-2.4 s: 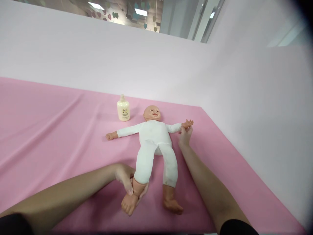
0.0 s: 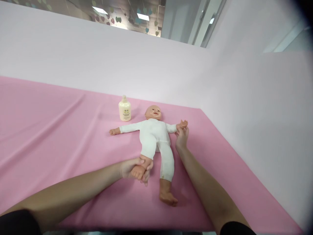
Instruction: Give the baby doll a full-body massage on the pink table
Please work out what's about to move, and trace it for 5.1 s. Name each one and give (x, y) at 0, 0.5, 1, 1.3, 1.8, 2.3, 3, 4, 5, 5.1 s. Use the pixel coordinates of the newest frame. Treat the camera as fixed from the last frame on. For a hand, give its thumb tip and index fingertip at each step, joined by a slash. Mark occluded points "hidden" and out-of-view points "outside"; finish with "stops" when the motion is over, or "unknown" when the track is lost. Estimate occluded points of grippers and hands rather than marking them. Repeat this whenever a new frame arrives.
left hand: (145, 161)/(147, 170) (146, 146)/(148, 157) (152, 167)/(153, 168) (152, 175)/(155, 173) (143, 153)/(147, 158) (151, 157)/(149, 158) (156, 140)/(150, 136) (188, 125)/(185, 131) (189, 132)/(185, 130) (188, 133)/(185, 130)
right hand: (179, 128)/(182, 123) (159, 139)/(158, 135) (171, 130)/(174, 124) (185, 128)/(187, 124) (186, 129)/(187, 129) (187, 128)/(187, 128) (186, 127)/(186, 126) (187, 125)/(182, 125) unknown

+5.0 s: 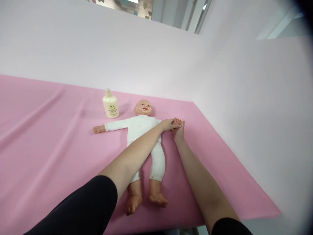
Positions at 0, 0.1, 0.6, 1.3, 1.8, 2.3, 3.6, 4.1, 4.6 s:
left hand: (181, 127)/(177, 125) (180, 128)/(177, 125) (175, 129)/(177, 125) (175, 129)/(178, 128) (175, 127)/(178, 125) (176, 125)/(176, 125) (176, 117)/(175, 125) (179, 119)/(175, 126) (176, 117)/(175, 125)

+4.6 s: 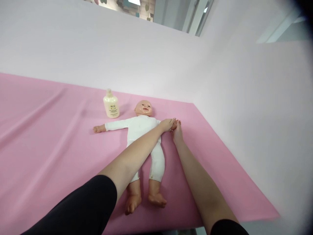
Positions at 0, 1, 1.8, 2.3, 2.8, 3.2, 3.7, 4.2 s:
left hand: (176, 118)/(175, 126) (176, 119)/(175, 126) (176, 119)/(175, 125) (176, 119)/(175, 126) (178, 120)/(175, 125) (181, 127)/(174, 124) (176, 128)/(175, 124) (173, 131)/(175, 123)
right hand: (178, 120)/(174, 120) (177, 121)/(174, 121) (175, 123)/(173, 120) (173, 124)/(174, 120) (178, 120)/(173, 119) (184, 122)/(174, 119) (181, 122)/(174, 118) unknown

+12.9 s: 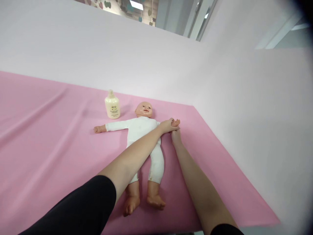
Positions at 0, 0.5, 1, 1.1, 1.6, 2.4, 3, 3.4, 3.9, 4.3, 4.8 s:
left hand: (179, 128)/(174, 124) (179, 126)/(174, 125) (176, 123)/(176, 123) (174, 125)/(175, 123) (175, 121)/(176, 124) (179, 123)/(178, 127) (181, 126)/(178, 127) (180, 128)/(178, 127) (178, 131)/(179, 126) stops

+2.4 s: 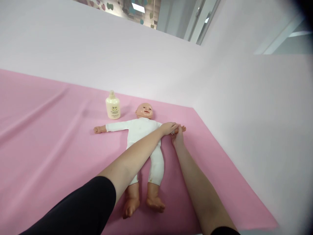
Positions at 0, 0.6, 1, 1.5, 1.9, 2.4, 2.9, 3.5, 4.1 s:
left hand: (179, 125)/(178, 129) (181, 128)/(178, 129) (180, 130)/(178, 129) (178, 133)/(179, 127) (177, 134)/(177, 129) (178, 133)/(179, 128) (178, 131)/(180, 128) (176, 131)/(177, 132) (174, 130)/(175, 131)
right hand: (179, 125)/(175, 124) (179, 125)/(176, 126) (180, 125)/(179, 124) (185, 125)/(178, 125) (183, 126)/(181, 123) (181, 126)/(181, 124) (181, 126)/(181, 124) (180, 127)/(180, 125) (175, 131)/(174, 126)

